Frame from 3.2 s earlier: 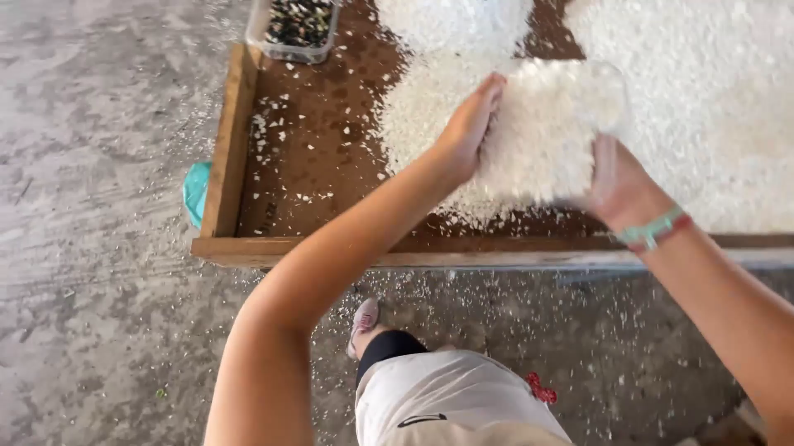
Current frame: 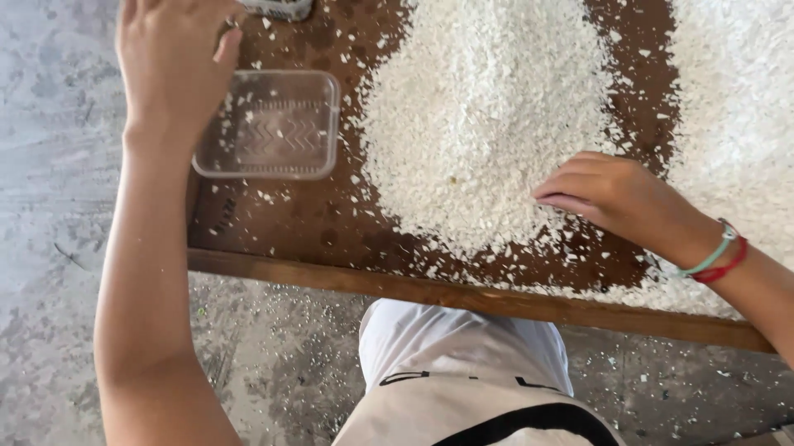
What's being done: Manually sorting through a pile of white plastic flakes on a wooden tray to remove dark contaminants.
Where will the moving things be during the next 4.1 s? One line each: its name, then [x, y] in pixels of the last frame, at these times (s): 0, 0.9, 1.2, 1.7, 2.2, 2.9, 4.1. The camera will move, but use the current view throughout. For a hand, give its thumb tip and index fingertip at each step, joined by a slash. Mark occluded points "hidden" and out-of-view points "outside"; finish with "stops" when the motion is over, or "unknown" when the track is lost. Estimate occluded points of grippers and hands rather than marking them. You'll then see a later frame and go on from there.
clear shallow plastic container: [267, 124] [282, 129] [285, 115] [282, 84] [322, 66] hidden hidden
clear plastic tub of dark flakes: [275, 7] outside outside [247, 4] [320, 24] outside outside
left hand: [238, 26]/[238, 1] [223, 169]/[225, 167] [266, 166]/[292, 153] [299, 142]/[309, 147] [281, 108]/[290, 62] outside [439, 175]/[452, 179]
right hand: [549, 216]/[534, 200] [263, 10]/outside outside [287, 70]/[298, 56] [295, 110]/[310, 103] [632, 94]/[637, 78] [638, 126]/[620, 96]

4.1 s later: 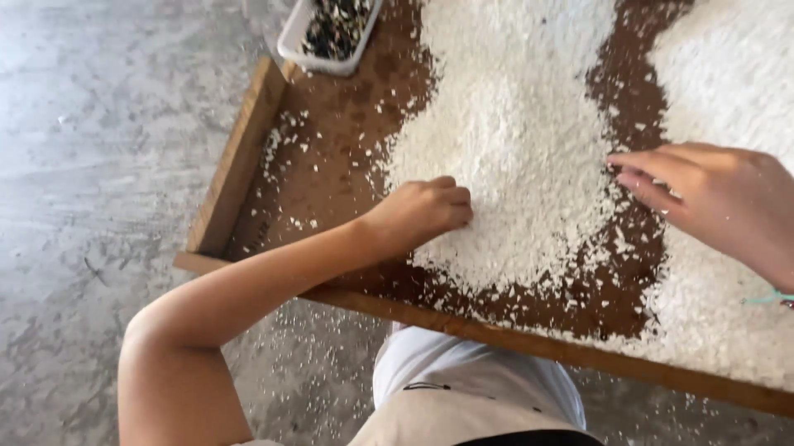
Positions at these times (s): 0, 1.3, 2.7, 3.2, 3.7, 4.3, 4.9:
left hand: [448, 217]/[460, 221] [458, 186]/[468, 178] [488, 217]/[508, 199] [549, 199]/[550, 212] [560, 200]/[554, 212] [446, 212]/[443, 205] [144, 361]/[149, 354]
right hand: [624, 187]/[609, 161] [485, 173]/[489, 171] [773, 239]/[739, 198] [733, 259]/[702, 232] [701, 238]/[674, 218] [570, 182]/[563, 178] [588, 173]/[575, 163]

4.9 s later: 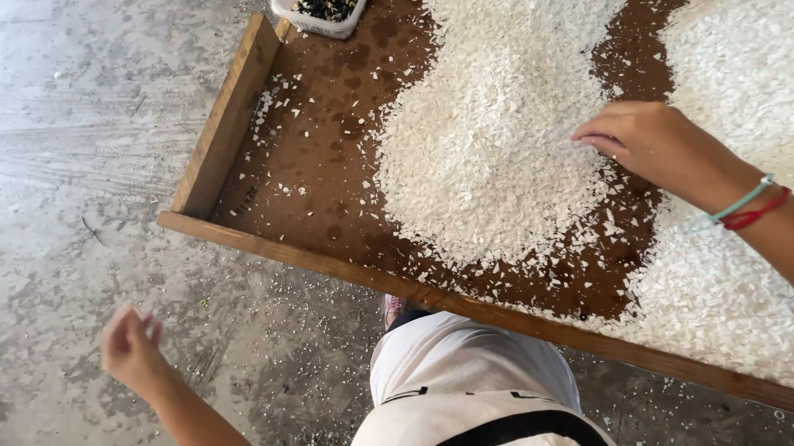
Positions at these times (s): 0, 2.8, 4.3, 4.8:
left hand: [135, 319]/[140, 312] [511, 182]/[507, 186] outside [335, 4]/outside

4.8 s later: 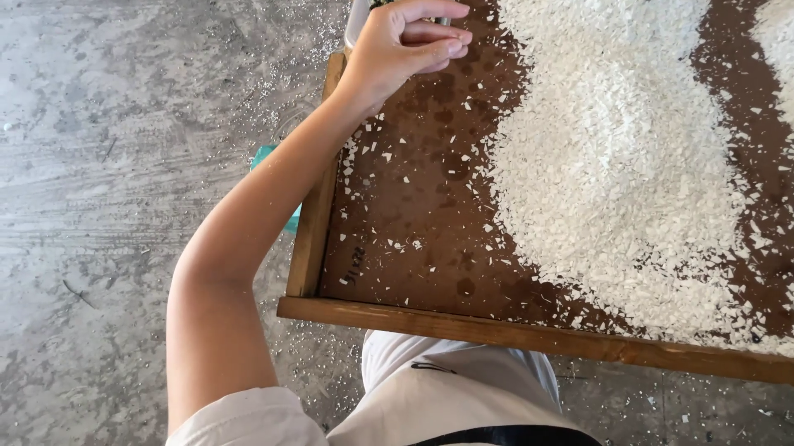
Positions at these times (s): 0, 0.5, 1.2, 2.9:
pile of white plastic flakes: [614, 161] [614, 161] [604, 187] [555, 185]
left hand: [459, 48]/[462, 13] [413, 98]/[412, 108] [457, 287]/[445, 240] [460, 303]/[452, 256]

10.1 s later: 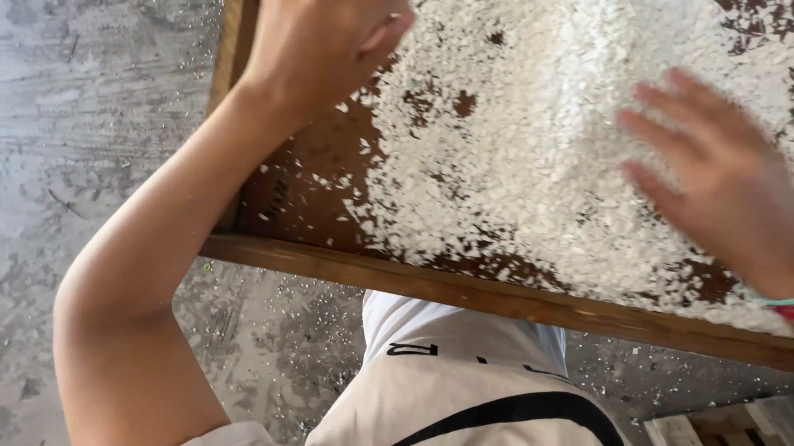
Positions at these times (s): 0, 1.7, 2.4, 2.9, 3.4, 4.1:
pile of white plastic flakes: [558, 136] [480, 111] [501, 132] [515, 138] [503, 128] [514, 115]
left hand: [392, 7]/[387, 25] outside [395, 16]/[431, 11] [383, 23]/[432, 8] outside [426, 67]/[446, 62]
right hand: [625, 169]/[621, 107] [520, 39]/outside [418, 108]/[483, 27] [449, 6]/outside outside [532, 246]/[478, 224]

